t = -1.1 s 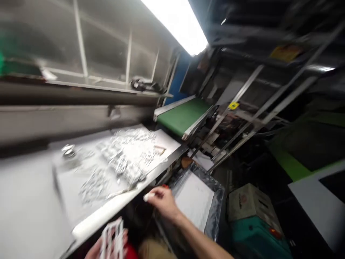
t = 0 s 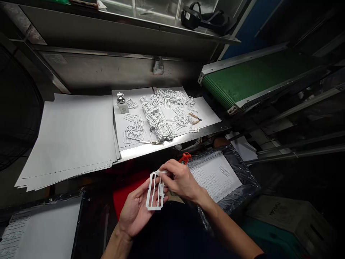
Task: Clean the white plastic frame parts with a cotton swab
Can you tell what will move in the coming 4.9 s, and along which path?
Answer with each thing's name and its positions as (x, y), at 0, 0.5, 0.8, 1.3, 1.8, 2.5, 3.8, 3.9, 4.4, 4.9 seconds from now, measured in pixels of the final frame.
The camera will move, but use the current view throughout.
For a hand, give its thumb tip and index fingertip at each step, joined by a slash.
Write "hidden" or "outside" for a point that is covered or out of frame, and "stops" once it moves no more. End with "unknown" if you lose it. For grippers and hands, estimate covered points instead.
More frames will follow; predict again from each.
white cotton swab wad: (161, 173) (176, 171) (176, 175) (179, 176) (169, 171) (172, 196) (178, 172) (178, 173) (175, 186) (161, 182)
white plastic frame: (155, 191) (162, 187) (164, 188) (166, 189) (167, 188) (159, 184) (161, 188) (161, 188) (161, 186) (161, 195)
left hand: (152, 181)/(161, 178) (159, 178)/(167, 175) (162, 179)/(169, 176) (163, 180)/(171, 176) (163, 177)/(171, 173) (155, 175)/(161, 166) (157, 179)/(163, 169) (157, 178)/(163, 168) (155, 177)/(161, 167) (158, 177)/(167, 178)
right hand: (162, 173)/(160, 174) (175, 172)/(173, 173) (177, 176)/(174, 176) (179, 177)/(177, 178) (171, 173)/(168, 171) (172, 198)/(168, 197) (179, 172)/(176, 171) (179, 174)/(176, 173) (176, 189)/(173, 186) (166, 180)/(164, 177)

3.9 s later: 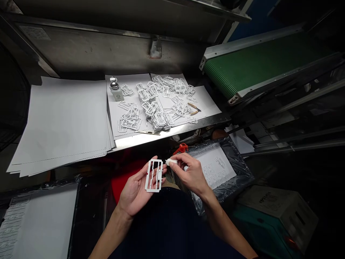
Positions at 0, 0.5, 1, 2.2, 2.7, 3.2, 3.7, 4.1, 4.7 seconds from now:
white cotton swab wad: (171, 162) (167, 175) (151, 170) (170, 162) (164, 172) (159, 185) (166, 186) (167, 194) (160, 188)
white plastic frame: (154, 176) (153, 174) (151, 183) (153, 178) (153, 177) (153, 176) (150, 175) (152, 178) (155, 177)
left hand: (150, 167)/(157, 157) (148, 166)/(154, 156) (151, 166)/(159, 167) (151, 167)/(161, 166) (150, 166)/(160, 164) (150, 165)/(159, 161) (145, 166)/(155, 160) (146, 169)/(153, 161) (149, 169)/(153, 173)
right hand: (171, 163)/(169, 162) (167, 178)/(165, 175) (157, 169)/(155, 166) (170, 162)/(169, 162) (165, 172)/(162, 171) (158, 188)/(155, 186) (167, 186)/(164, 188) (167, 189)/(166, 192) (160, 180)/(159, 181)

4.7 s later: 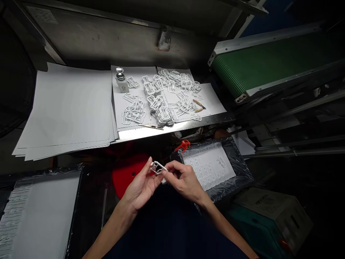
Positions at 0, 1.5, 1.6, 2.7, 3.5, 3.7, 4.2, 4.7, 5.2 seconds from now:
white cotton swab wad: (163, 180) (163, 151) (153, 154) (113, 165) (134, 178) (134, 178) (134, 180) (136, 186) (136, 187)
white plastic frame: (158, 168) hidden hidden (126, 173) (142, 194) (141, 195) (141, 197) (143, 203) (142, 205)
slim utility knife: (151, 127) (151, 127) (151, 127) (141, 129) (157, 182) (158, 183) (159, 186) (164, 191) (164, 194)
right hand: (164, 172)/(162, 173) (167, 150)/(165, 152) (157, 152)/(158, 155) (142, 132)/(142, 133) (145, 194)/(150, 185) (145, 196)/(148, 186) (145, 201)/(150, 190) (148, 209)/(157, 195) (146, 212)/(158, 197)

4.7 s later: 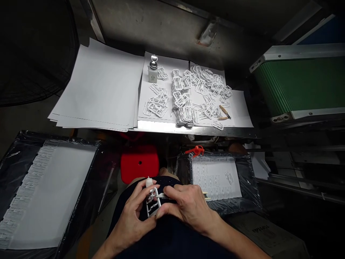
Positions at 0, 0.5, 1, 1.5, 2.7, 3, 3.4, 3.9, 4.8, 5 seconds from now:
white cotton swab wad: (149, 182) (149, 183) (149, 183) (143, 178) (126, 165) (152, 154) (180, 145) (188, 155) (181, 136) (166, 137)
white plastic frame: (153, 202) (152, 204) (152, 204) (147, 197) (135, 177) (155, 168) (148, 146) (148, 151) (149, 162) (148, 171)
white plastic frame: hidden hidden hidden hidden hidden hidden hidden (161, 103) (164, 156) (164, 168)
slim utility knife: (174, 196) (173, 199) (174, 201) (169, 175) (130, 115) stops
left hand: (157, 211)/(159, 187) (155, 214)/(158, 190) (155, 215)/(159, 190) (153, 203)/(153, 182) (140, 178)/(136, 163) (158, 175)/(163, 160) (153, 147)/(157, 133) (165, 94)/(162, 96) (161, 155)/(156, 156) (165, 165)/(165, 162)
right hand: (158, 212)/(168, 198) (157, 214)/(168, 201) (155, 214)/(169, 203) (162, 180)/(160, 176) (128, 151)/(131, 156) (155, 153)/(152, 150) (182, 145)/(179, 143) (191, 155)/(187, 154) (181, 137)/(178, 135) (170, 139)/(167, 137)

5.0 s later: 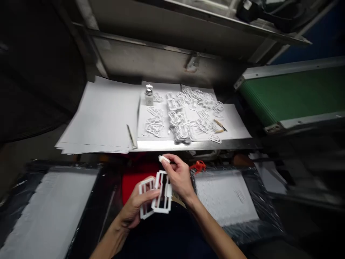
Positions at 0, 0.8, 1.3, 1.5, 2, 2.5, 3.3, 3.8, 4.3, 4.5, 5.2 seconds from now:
white cotton swab wad: (164, 160) (140, 180) (148, 190) (160, 188) (167, 191) (162, 214) (160, 209) (158, 207) (152, 214) (144, 215) (147, 215)
white plastic frame: (147, 197) (104, 237) (132, 219) (136, 214) (139, 211) (137, 210) (130, 206) (128, 206) (127, 202) stops
white plastic frame: (163, 192) (120, 223) (142, 214) (146, 210) (150, 206) (148, 204) (142, 201) (141, 200) (140, 197) stops
left hand: (163, 189)/(164, 186) (88, 217)/(115, 207) (138, 200)/(146, 195) (143, 195)/(152, 190) (145, 193)/(155, 189) (143, 192)/(152, 186) (135, 191)/(145, 185) (134, 189)/(145, 183) (133, 187)/(143, 180) stops
right hand: (167, 162)/(165, 160) (132, 180)/(137, 163) (149, 196)/(145, 189) (159, 192)/(156, 188) (168, 192)/(165, 189) (162, 219)/(159, 214) (159, 214)/(154, 209) (160, 210)/(156, 207) (151, 217)/(148, 215) (147, 217)/(142, 212) (150, 219)/(144, 213)

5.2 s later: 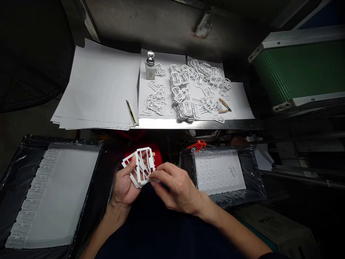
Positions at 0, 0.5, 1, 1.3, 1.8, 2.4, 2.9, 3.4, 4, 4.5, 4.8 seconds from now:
white cotton swab wad: (154, 179) (165, 171) (154, 176) (148, 188) (154, 178) (160, 171) (156, 192) (168, 163) (166, 149) (171, 149) (167, 151)
white plastic frame: (133, 170) (131, 171) (132, 172) (132, 172) (133, 170) (136, 170) (137, 166) (136, 167) (140, 169) (142, 169) (142, 167)
white plastic frame: (145, 165) (145, 167) (146, 167) (147, 166) (148, 162) (157, 156) (143, 164) (144, 169) (148, 171) (150, 170) (151, 168)
left hand: (136, 158)/(147, 151) (134, 159)/(145, 151) (137, 157)/(147, 151) (137, 158)/(146, 152) (139, 155)/(149, 148) (146, 156)/(148, 154) (136, 157)/(149, 147) (136, 161)/(150, 155) (142, 163)/(156, 159) (145, 162)/(156, 158) (147, 159)/(156, 155)
right hand: (157, 182)/(151, 177) (167, 175)/(162, 170) (154, 180)/(148, 173) (149, 191)/(143, 188) (155, 179)/(153, 174) (162, 175)/(158, 172) (159, 197)/(154, 190) (170, 166)/(168, 163) (166, 151)/(163, 148) (170, 151)/(168, 149) (167, 153)/(164, 150)

